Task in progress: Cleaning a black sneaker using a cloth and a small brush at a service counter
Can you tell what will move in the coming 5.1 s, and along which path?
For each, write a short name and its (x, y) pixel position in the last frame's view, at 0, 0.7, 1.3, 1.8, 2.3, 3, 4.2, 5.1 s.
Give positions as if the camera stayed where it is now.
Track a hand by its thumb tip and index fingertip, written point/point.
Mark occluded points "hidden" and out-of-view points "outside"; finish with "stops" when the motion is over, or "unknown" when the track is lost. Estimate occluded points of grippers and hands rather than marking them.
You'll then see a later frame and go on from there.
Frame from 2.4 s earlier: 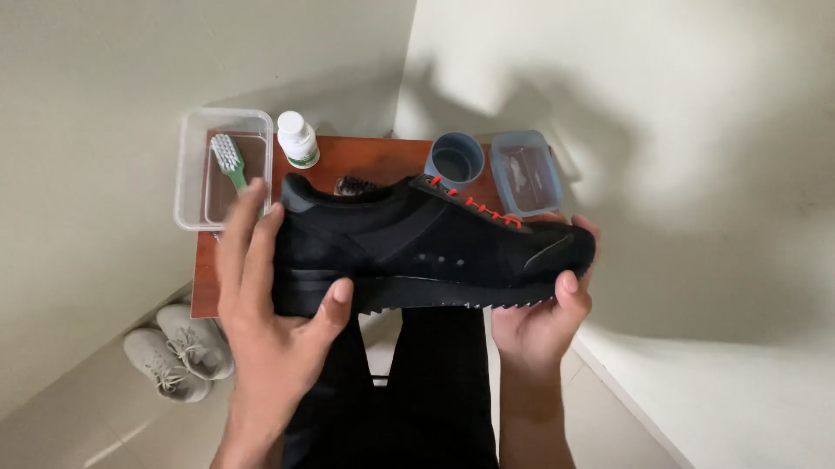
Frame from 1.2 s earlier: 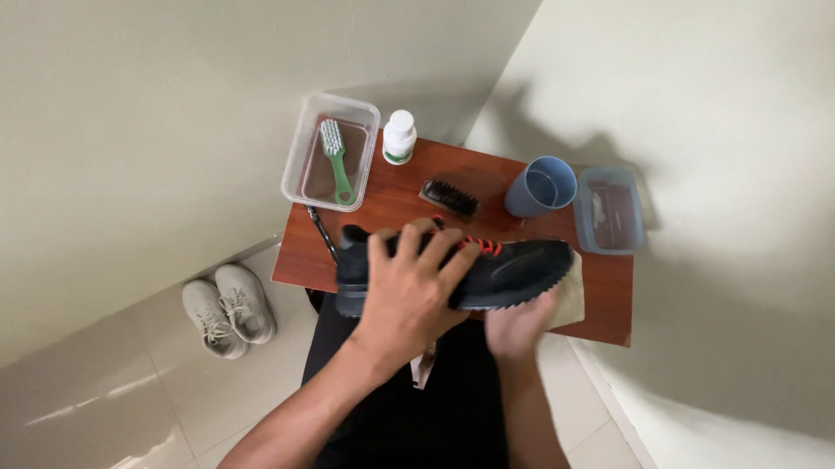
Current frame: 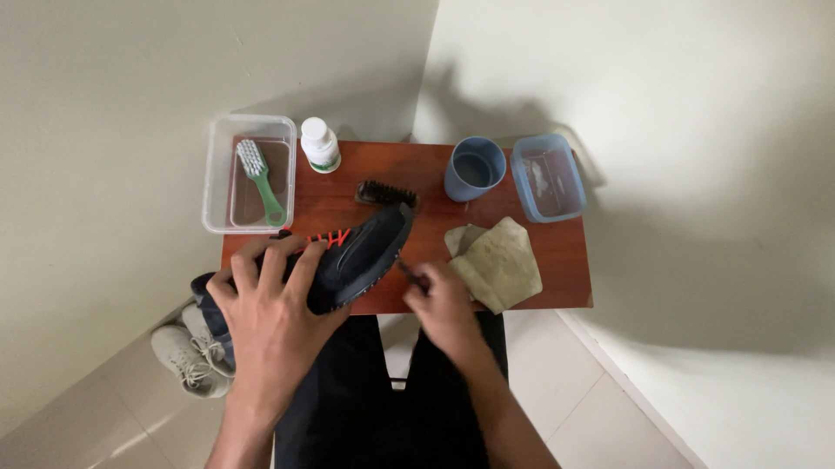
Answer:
black sneaker with red laces: (307, 276) (364, 269) (364, 267) (362, 269) (366, 269) (365, 269) (358, 267) (359, 268)
thin black long-handled brush: (420, 283) (499, 264) (504, 273) (495, 282) (485, 290) (481, 294) (491, 266) (487, 269)
left hand: (340, 294)/(318, 246) (394, 287)/(395, 242) (436, 282)/(437, 248) (431, 286)/(434, 252) (437, 277)/(435, 251) stops
right hand: (413, 292)/(411, 275) (495, 290)/(491, 273) (501, 283)/(493, 279) (494, 284)/(487, 314) (482, 293)/(480, 322) (471, 295)/(481, 321) (486, 259)/(513, 275) (465, 255)/(495, 278)

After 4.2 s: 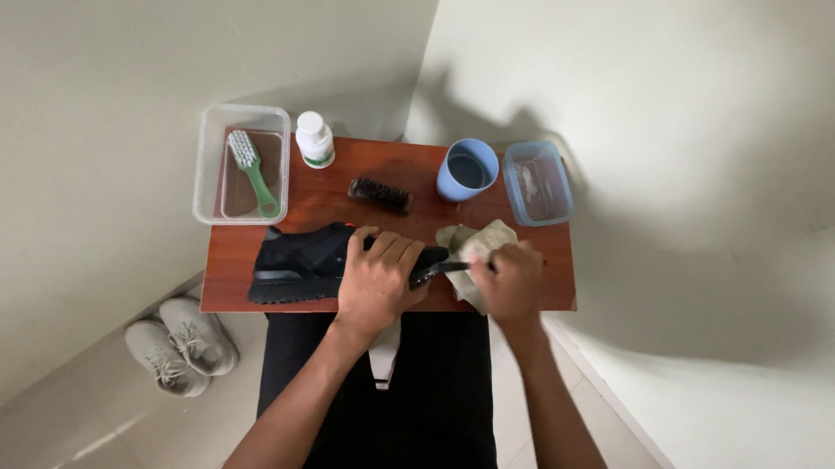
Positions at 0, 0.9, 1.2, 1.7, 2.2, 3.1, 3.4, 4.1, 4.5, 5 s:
right hand: (473, 260)/(498, 277) (453, 256)/(481, 279) (450, 262)/(478, 284) (473, 254)/(495, 272) (483, 251)/(499, 267) (464, 262)/(487, 283) (461, 262)/(483, 283) (475, 258)/(492, 277) (464, 264)/(482, 282) (474, 257)/(490, 289)

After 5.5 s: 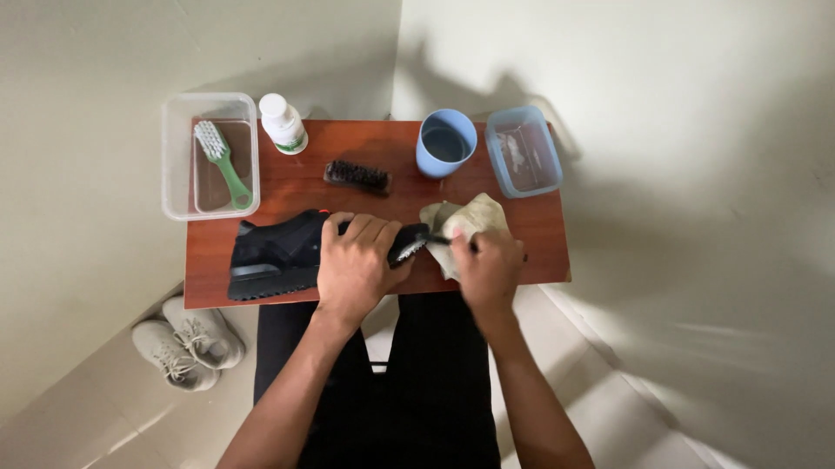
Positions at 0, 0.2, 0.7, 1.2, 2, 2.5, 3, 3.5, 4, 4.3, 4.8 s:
black sneaker with red laces: (326, 253) (328, 253) (328, 252) (344, 255) (346, 268) (346, 269) (343, 264) (335, 266) (338, 268) (344, 269) (334, 273)
thin black long-handled brush: (470, 246) (475, 241) (468, 242) (513, 232) (493, 258) (492, 254) (474, 273) (451, 292) (464, 273) (488, 250) (479, 260)
left hand: (408, 255)/(396, 228) (409, 256)/(399, 228) (410, 258)/(399, 230) (411, 263)/(396, 226) (423, 284)/(392, 253) (423, 292)/(391, 263) (419, 285)/(387, 256) (413, 283)/(377, 254) (415, 289)/(382, 258) (422, 297)/(393, 269) (412, 297)/(379, 271)
right hand: (456, 236)/(473, 257) (463, 231)/(481, 252) (451, 232)/(472, 252) (520, 216)/(513, 259) (473, 233)/(508, 281) (474, 220)/(512, 274) (457, 248)/(499, 294) (426, 277)/(478, 310) (442, 250)/(489, 295) (455, 227)/(512, 271) (457, 236)/(502, 282)

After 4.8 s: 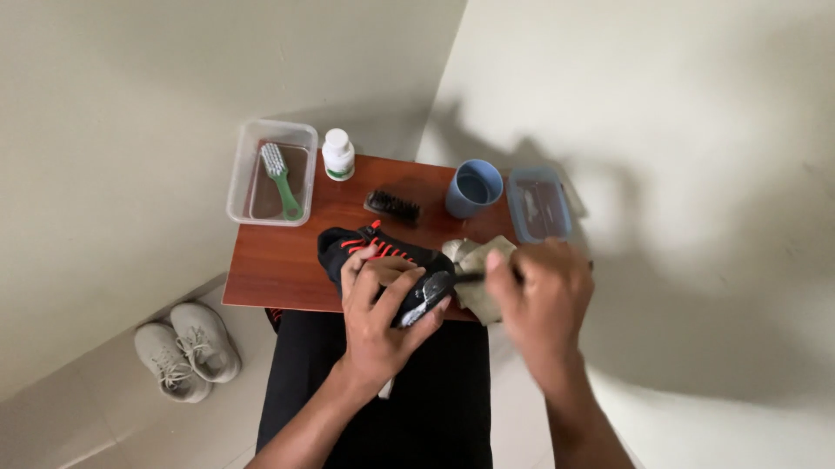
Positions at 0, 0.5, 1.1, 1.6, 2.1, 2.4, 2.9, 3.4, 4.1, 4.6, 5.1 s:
black sneaker with red laces: (388, 271) (382, 267) (381, 269) (385, 266) (382, 266) (381, 262) (383, 262) (385, 259) (388, 250) (391, 258) (389, 270)
thin black long-handled brush: (509, 272) (479, 294) (503, 269) (485, 299) (475, 307) (496, 284) (496, 285) (482, 293) (503, 273) (534, 248) (524, 254)
left hand: (448, 300)/(426, 272) (435, 297)/(408, 267) (439, 294)/(410, 264) (444, 298)/(414, 258) (440, 285)/(416, 253) (435, 285)/(411, 245) (435, 284)/(406, 248) (431, 274)/(405, 239) (450, 262)/(419, 230) (452, 274)/(424, 244) (452, 300)/(428, 273)
right hand: (494, 249)/(525, 294) (454, 272)/(491, 310) (490, 247)/(515, 289) (442, 287)/(488, 314) (430, 300)/(479, 325) (462, 272)/(503, 298) (463, 271)/(501, 298) (436, 285)/(483, 305) (464, 266)/(513, 283) (508, 230)/(543, 269) (502, 233)/(534, 274)

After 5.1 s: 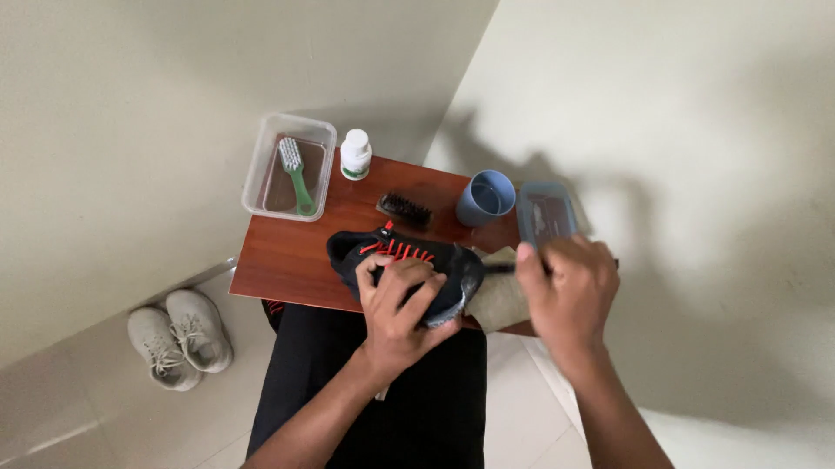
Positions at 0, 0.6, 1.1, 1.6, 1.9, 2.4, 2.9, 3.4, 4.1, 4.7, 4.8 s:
black sneaker with red laces: (407, 272) (398, 279) (408, 287) (403, 286) (402, 289) (399, 294) (380, 298) (377, 300) (387, 295) stops
thin black long-handled brush: (541, 267) (540, 275) (488, 286) (490, 286) (481, 289) (468, 305) (439, 312) (444, 315) (468, 315) (455, 301) (457, 299)
left hand: (467, 306)/(447, 278) (452, 310)/(435, 298) (435, 314)/(401, 300) (436, 321)/(400, 297) (412, 331)/(377, 302) (403, 344)/(371, 309) (373, 349)/(330, 318) (371, 357)/(327, 325) (389, 348)/(345, 318) (404, 337)/(357, 307) (396, 336)/(346, 308)
right hand: (523, 245)/(549, 287) (526, 254)/(552, 295) (490, 263)/(509, 301) (504, 259)/(517, 306) (484, 268)/(505, 305) (475, 275)/(493, 314) (445, 284)/(466, 321) (450, 286)/(470, 324) (478, 290)/(496, 331) (459, 275)/(470, 320) (465, 279)/(477, 322)

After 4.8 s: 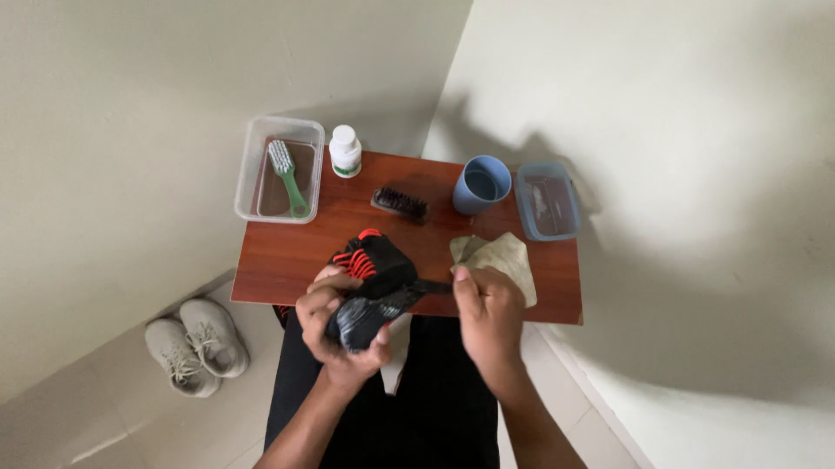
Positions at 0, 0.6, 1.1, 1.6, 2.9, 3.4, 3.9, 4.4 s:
black sneaker with red laces: (373, 288) (383, 289) (376, 287) (394, 284) (377, 276) (384, 277) (369, 281) (370, 279)
thin black long-handled brush: (453, 288) (468, 295) (461, 287) (475, 289) (528, 256) (507, 265) (495, 276) (483, 276)
left hand: (391, 330)/(337, 306) (402, 332)/(357, 304) (392, 327)/(342, 301) (420, 316)/(378, 293) (432, 264)/(414, 233) (453, 263)/(448, 231) (432, 282)/(431, 240) (425, 280)/(417, 245)
right hand: (459, 267)/(475, 310) (475, 274)/(486, 316) (465, 265)/(479, 313) (466, 264)/(496, 311) (543, 227)/(543, 287) (506, 242)/(517, 282) (495, 260)/(503, 296) (472, 261)/(490, 291)

